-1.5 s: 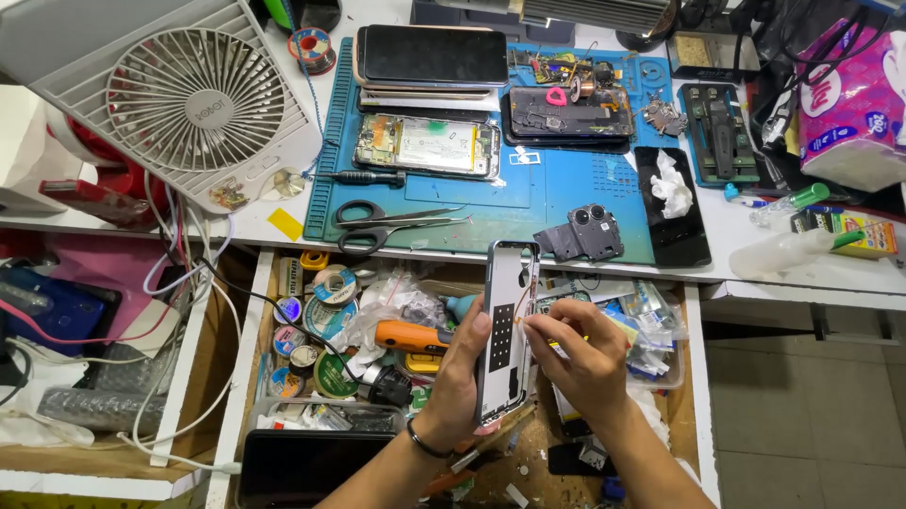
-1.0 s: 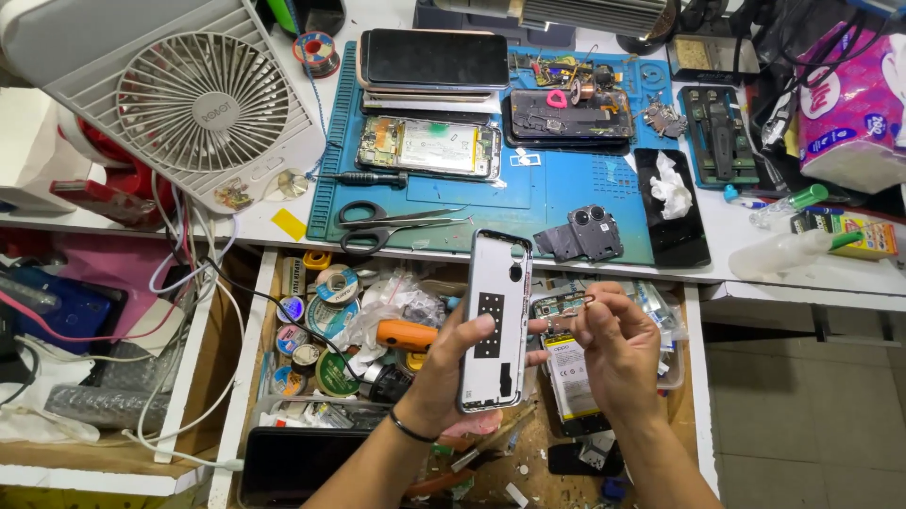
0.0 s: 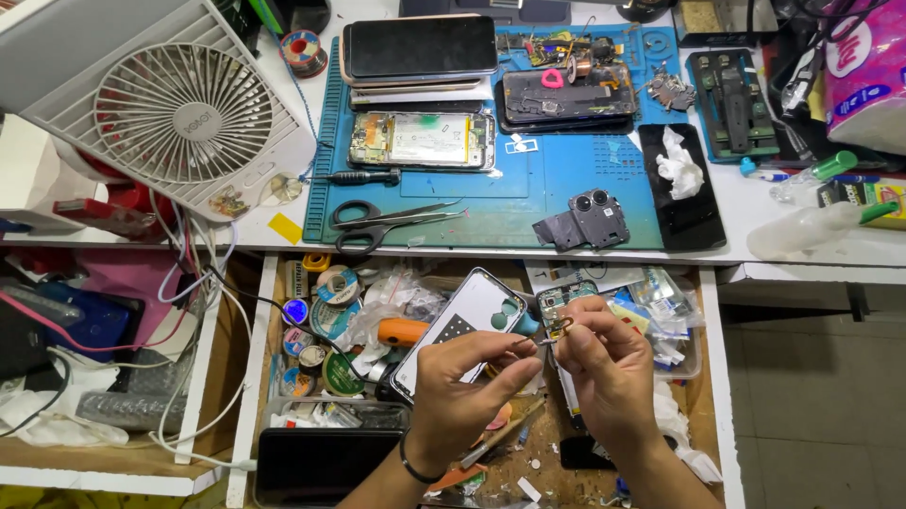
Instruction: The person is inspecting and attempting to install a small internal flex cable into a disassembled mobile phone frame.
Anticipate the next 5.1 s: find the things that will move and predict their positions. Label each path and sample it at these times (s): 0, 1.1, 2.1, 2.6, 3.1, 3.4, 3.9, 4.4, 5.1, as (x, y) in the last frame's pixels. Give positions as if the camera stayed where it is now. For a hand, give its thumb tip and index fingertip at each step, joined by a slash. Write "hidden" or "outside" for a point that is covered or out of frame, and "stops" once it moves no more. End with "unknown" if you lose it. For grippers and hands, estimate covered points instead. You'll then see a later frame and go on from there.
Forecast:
small orange flex cable: (553, 334) (542, 365) (538, 361) (537, 358) (539, 342) (547, 334) (539, 341) (535, 337) (536, 346)
left hand: (540, 366)/(533, 348) (530, 361)/(533, 353) (531, 361)/(529, 353) (533, 362)/(531, 354) (531, 358)/(534, 353) (509, 344)/(510, 328) (533, 353)/(534, 363) (529, 348)/(531, 355) (537, 353)/(528, 343)
right hand: (577, 332)/(566, 327) (565, 356)/(544, 375) (545, 370)/(545, 355) (544, 366)/(546, 356) (547, 353)/(545, 351) (554, 342)/(556, 352) (546, 346)/(545, 353) (540, 350)/(538, 350) (571, 330)/(543, 365)

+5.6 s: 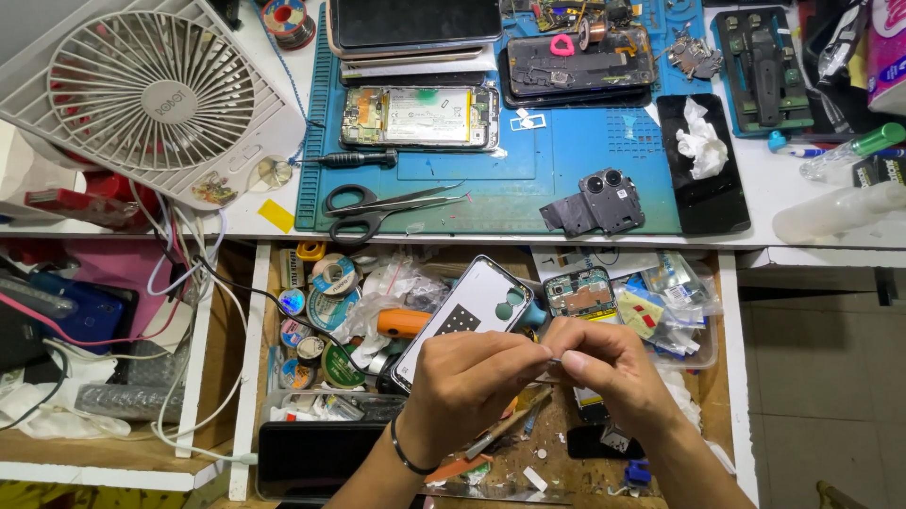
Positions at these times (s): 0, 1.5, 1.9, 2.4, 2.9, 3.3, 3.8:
small orange flex cable: (552, 362) (548, 358) (549, 354) stops
right hand: (567, 362)/(549, 374) (554, 357)/(542, 368) (558, 353)/(547, 363) (553, 352)/(552, 365) (554, 349)/(553, 365) stops

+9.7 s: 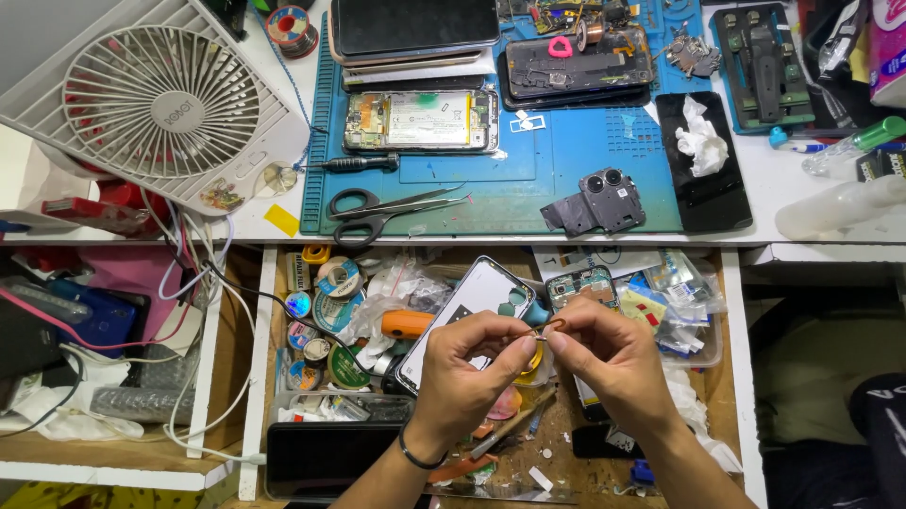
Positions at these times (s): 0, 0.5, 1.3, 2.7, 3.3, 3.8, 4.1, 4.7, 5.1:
right hand: (551, 340)/(548, 340) (554, 340)/(547, 342) (545, 359)/(543, 341) (550, 345)/(549, 347) stops

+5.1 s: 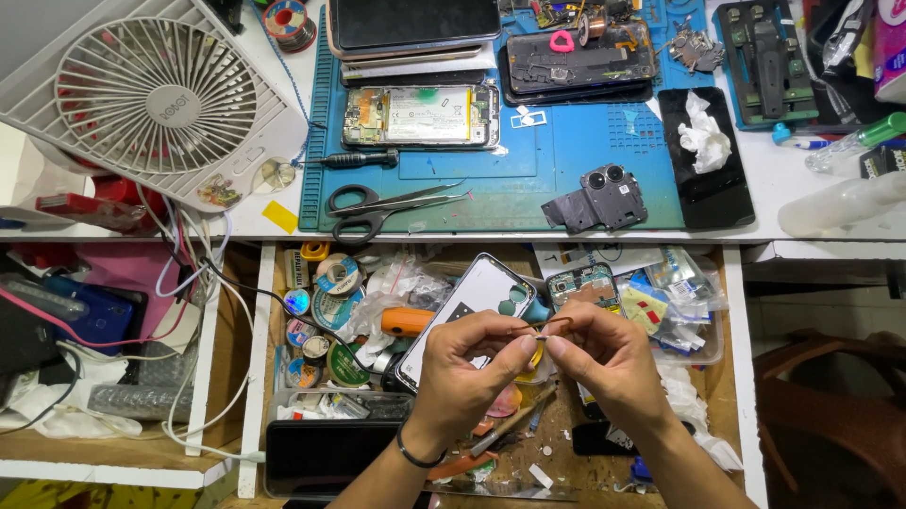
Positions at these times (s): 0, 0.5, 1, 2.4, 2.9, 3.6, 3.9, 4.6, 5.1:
right hand: (551, 344)/(545, 339) (553, 342)/(547, 344) (551, 342)/(542, 339) (554, 339)/(551, 346) (550, 341)/(547, 347) (543, 344)/(543, 337) (548, 339)/(545, 333) (558, 334)/(561, 329) (552, 339)/(553, 334)

